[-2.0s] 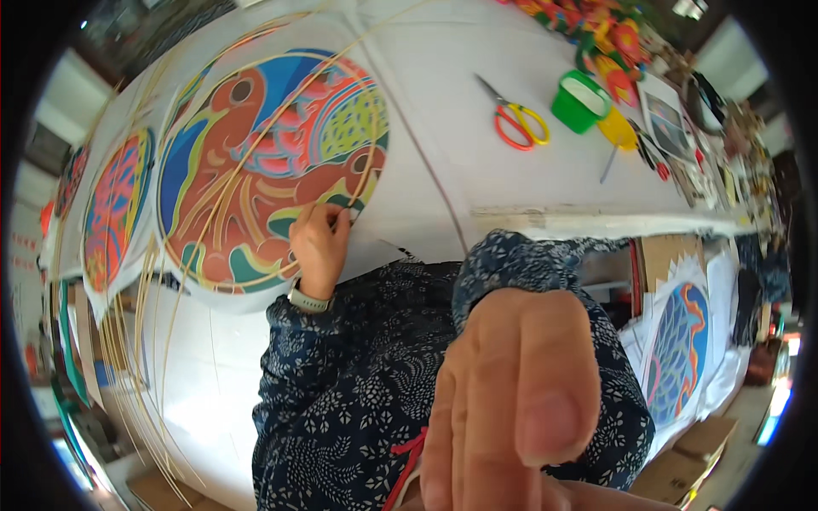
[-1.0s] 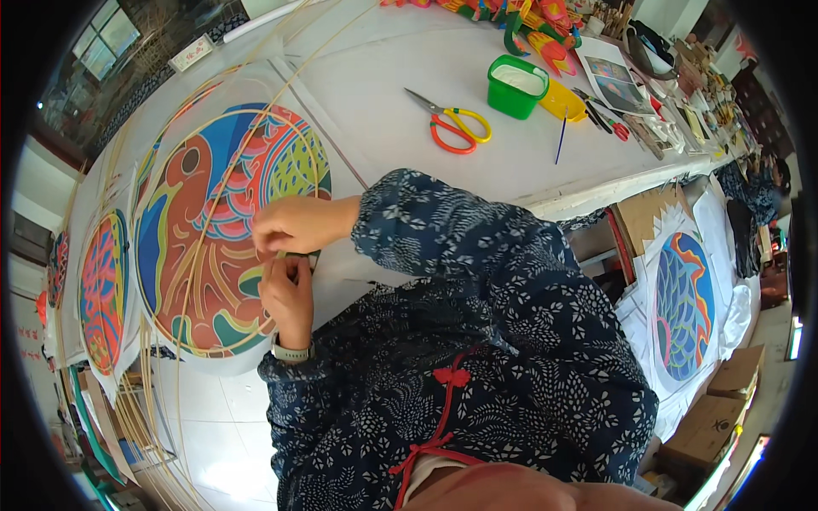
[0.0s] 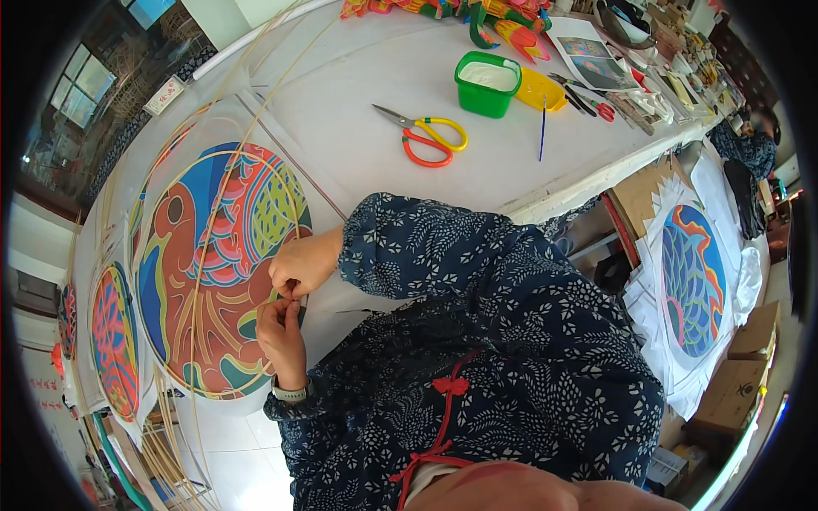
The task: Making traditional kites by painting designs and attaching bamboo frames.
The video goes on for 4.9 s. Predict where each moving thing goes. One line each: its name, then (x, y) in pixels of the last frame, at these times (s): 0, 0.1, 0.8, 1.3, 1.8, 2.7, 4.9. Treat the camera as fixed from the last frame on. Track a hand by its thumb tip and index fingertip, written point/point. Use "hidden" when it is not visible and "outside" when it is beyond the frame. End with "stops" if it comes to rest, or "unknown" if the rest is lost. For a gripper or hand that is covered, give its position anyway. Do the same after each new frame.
round painted fish kite with bamboo frame: (222, 268) (222, 269) (223, 266) (226, 269) (224, 267) (224, 259) (222, 243)

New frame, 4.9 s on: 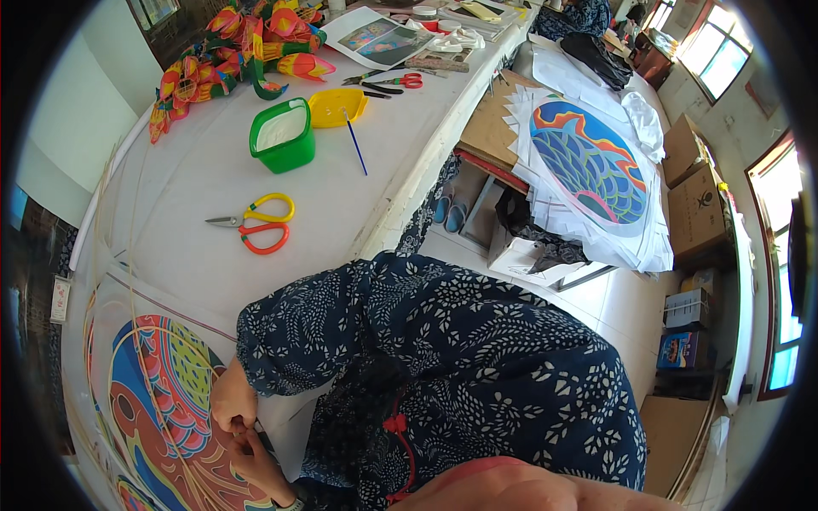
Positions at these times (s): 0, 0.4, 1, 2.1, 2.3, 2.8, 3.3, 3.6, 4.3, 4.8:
round painted fish kite with bamboo frame: (173, 415) (172, 415) (174, 417) (179, 426) (179, 425) (182, 432) (197, 447) stops
left hand: (244, 428)/(247, 438) (245, 427)/(248, 437) (247, 426)/(249, 437) (248, 427)/(249, 435) (249, 426)/(249, 434) (248, 426)/(249, 433) (256, 418)/(254, 424) (255, 421)/(251, 424) (258, 417)/(241, 421) (257, 421)/(240, 423)

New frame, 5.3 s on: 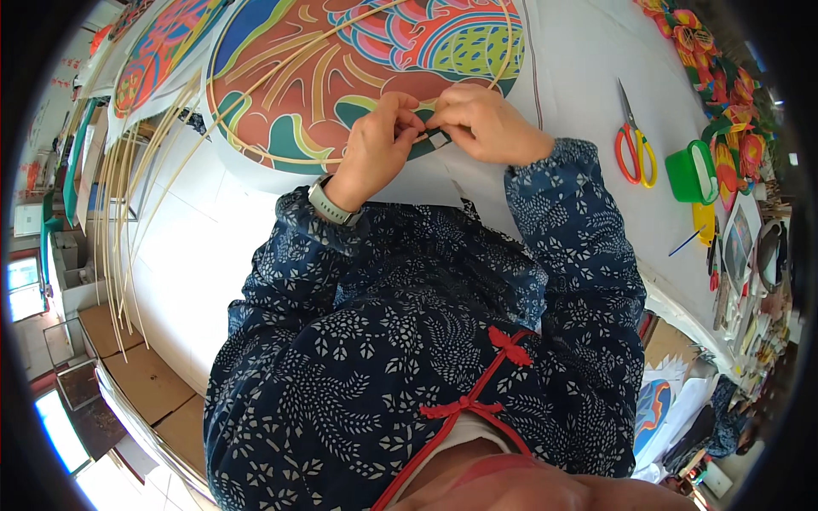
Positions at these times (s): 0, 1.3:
round painted fish kite with bamboo frame: (360, 56) (324, 66)
left hand: (413, 129)/(413, 103) (178, 177)/(181, 178)
right hand: (449, 132)/(437, 124) (552, 113)/(550, 98)

